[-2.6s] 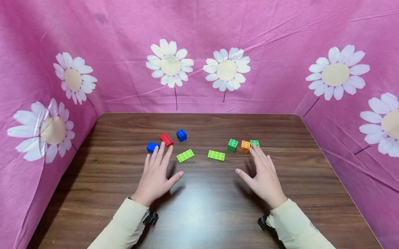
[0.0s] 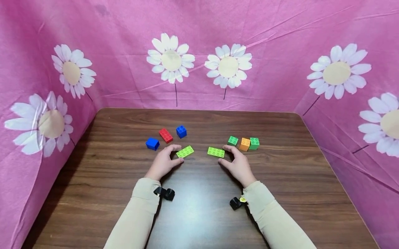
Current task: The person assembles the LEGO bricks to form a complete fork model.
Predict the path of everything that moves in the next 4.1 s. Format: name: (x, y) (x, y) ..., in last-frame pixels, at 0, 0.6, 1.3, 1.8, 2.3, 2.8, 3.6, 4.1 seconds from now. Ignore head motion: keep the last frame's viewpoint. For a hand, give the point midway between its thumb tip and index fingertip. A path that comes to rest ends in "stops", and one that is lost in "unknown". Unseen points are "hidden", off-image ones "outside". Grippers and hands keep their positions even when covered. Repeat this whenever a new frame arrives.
lime green flat LEGO plate: (185, 151) (184, 152) (185, 150) (186, 152) (185, 153) (187, 156) (190, 163) (192, 169)
lime green flat LEGO plate: (216, 152) (215, 152) (215, 153) (216, 152) (217, 153) (218, 157) (220, 164) (220, 169)
left hand: (185, 154) (183, 154) (183, 153) (183, 155) (184, 157) (185, 159) (187, 165) (190, 170)
right hand: (226, 154) (225, 156) (225, 156) (226, 156) (228, 157) (229, 160) (232, 167) (232, 172)

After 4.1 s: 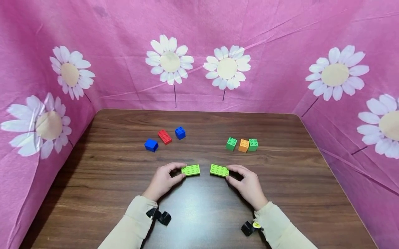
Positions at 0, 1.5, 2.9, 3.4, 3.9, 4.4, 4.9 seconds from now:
lime green flat LEGO plate: (191, 170) (196, 175) stops
left hand: (189, 172) (194, 177) stops

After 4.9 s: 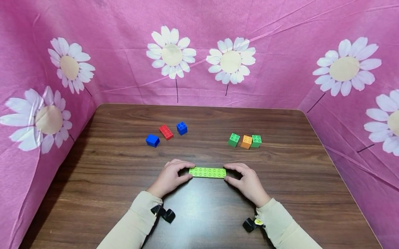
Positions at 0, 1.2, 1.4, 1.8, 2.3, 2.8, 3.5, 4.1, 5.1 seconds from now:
right hand: (229, 174) (233, 164) (235, 162) (236, 158) (242, 150) (248, 140) (253, 138) (253, 140) (253, 141)

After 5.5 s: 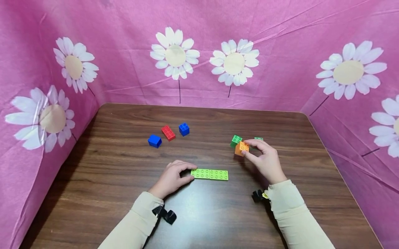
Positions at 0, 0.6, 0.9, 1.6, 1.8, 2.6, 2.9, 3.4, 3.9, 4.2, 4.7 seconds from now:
orange square LEGO brick: (242, 149) (236, 152) (233, 154) (223, 161) (221, 163) (213, 169) stops
right hand: (249, 148) (243, 151) (238, 153) (228, 161) (225, 163) (216, 170) (214, 172) stops

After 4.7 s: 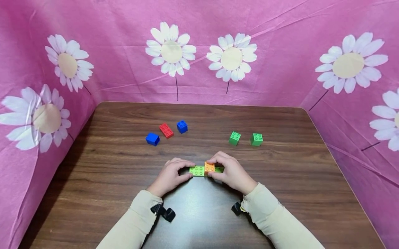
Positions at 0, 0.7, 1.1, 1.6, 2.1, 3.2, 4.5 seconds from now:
left hand: (198, 172) (197, 172) (197, 172) (197, 172) (198, 172) (210, 171) (210, 173)

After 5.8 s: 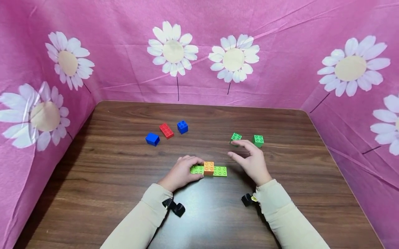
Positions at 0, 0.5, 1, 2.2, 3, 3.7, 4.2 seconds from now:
green square LEGO brick: (258, 140) (258, 140) (258, 140) (254, 143) (245, 155) (234, 163) (226, 167)
right hand: (235, 149) (257, 137) (266, 138) (261, 142) (252, 155) (240, 165) (232, 169)

